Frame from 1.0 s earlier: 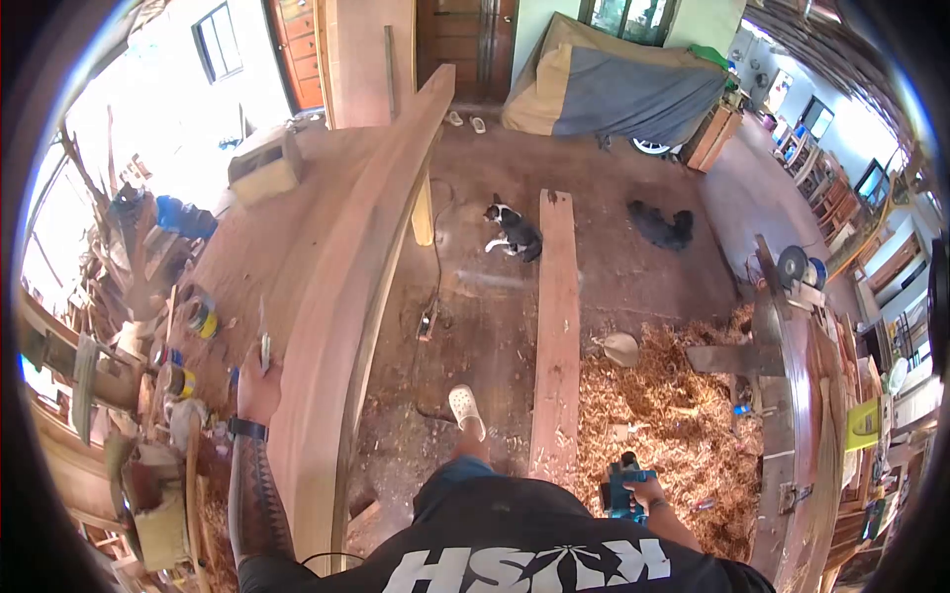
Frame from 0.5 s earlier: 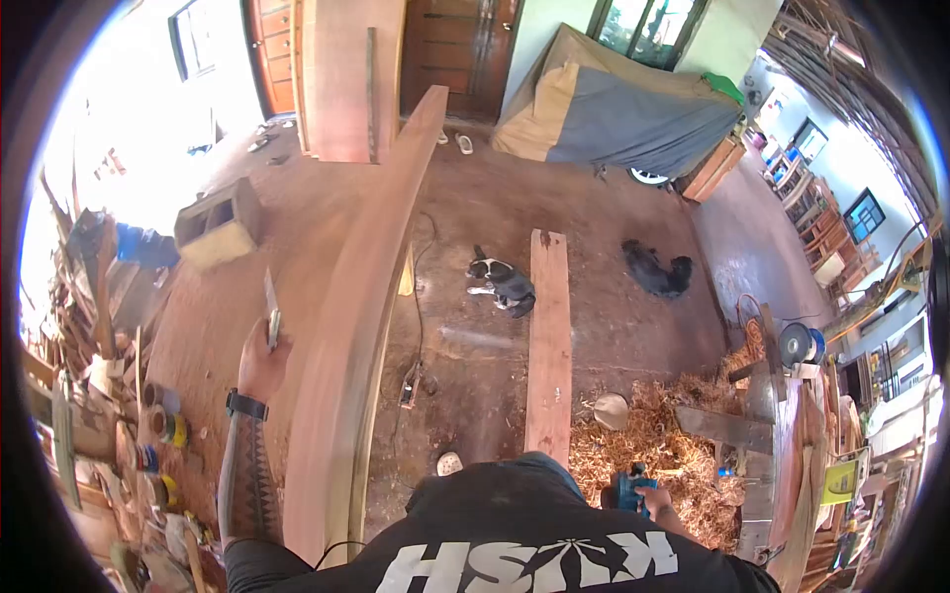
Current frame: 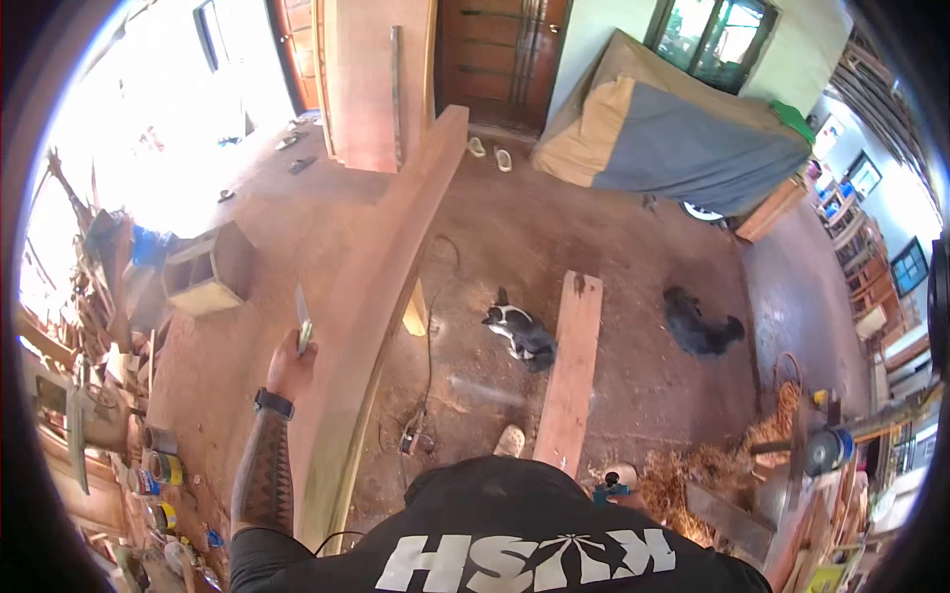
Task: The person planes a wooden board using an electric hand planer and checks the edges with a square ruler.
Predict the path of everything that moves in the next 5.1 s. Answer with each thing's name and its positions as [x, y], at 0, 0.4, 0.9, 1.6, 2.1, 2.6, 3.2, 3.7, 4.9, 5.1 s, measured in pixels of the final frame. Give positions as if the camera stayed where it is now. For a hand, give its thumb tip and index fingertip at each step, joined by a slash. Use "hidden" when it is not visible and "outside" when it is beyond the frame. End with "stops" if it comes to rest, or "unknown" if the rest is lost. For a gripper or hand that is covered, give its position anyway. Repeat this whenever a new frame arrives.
blue electric hand planer: [613, 489] [605, 351] [540, 143] [514, 123] [529, 105] [478, 82] [454, 102] [484, 140] [509, 178] [509, 177]
steel square ruler with yellow handle: [303, 322] [328, 236] [368, 196] [367, 199] [404, 121] [396, 123] [412, 100] [399, 126] [398, 119] [400, 118]
left hand: [312, 343]/[303, 340] [346, 261]/[329, 261] [381, 210]/[367, 216] [379, 213]/[367, 212] [420, 129]/[411, 132] [418, 124]/[408, 129] [434, 99]/[426, 107] [419, 126]/[410, 130] [413, 121]/[410, 124] [413, 120]/[415, 122]
right hand: [607, 499]/[613, 497] [600, 346]/[608, 346] [548, 128]/[552, 136] [515, 109]/[520, 116] [523, 98]/[527, 101] [472, 75]/[474, 77] [450, 101]/[449, 104] [476, 140]/[474, 145] [498, 180]/[499, 185] [498, 179]/[499, 185]

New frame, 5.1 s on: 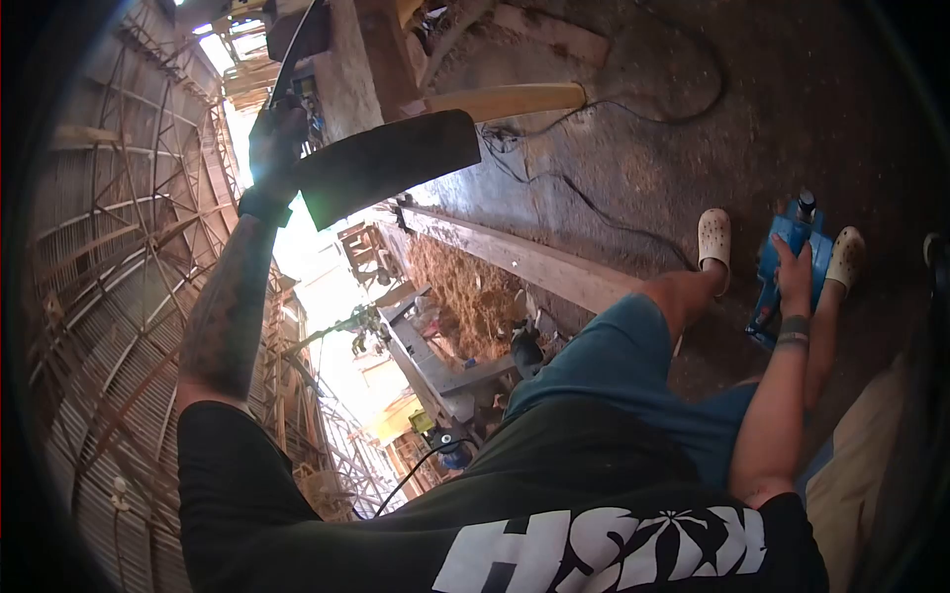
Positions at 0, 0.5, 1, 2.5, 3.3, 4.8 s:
blue electric hand planer: [793, 267] [792, 263] [795, 259] [204, 332] [200, 313] [244, 269]
steel square ruler with yellow handle: [287, 62] [284, 66] [277, 78] [294, 204] [337, 252] [576, 262]
left hand: [291, 112]/[296, 120] [291, 112]/[293, 114] [311, 131]/[300, 119] [318, 242]/[318, 232] [355, 263]/[360, 255] [559, 268]/[565, 262]
right hand: [778, 234]/[787, 230] [776, 236]/[793, 230] [770, 266]/[800, 242] [173, 374]/[186, 340] [175, 340]/[195, 322] [225, 266]/[242, 255]

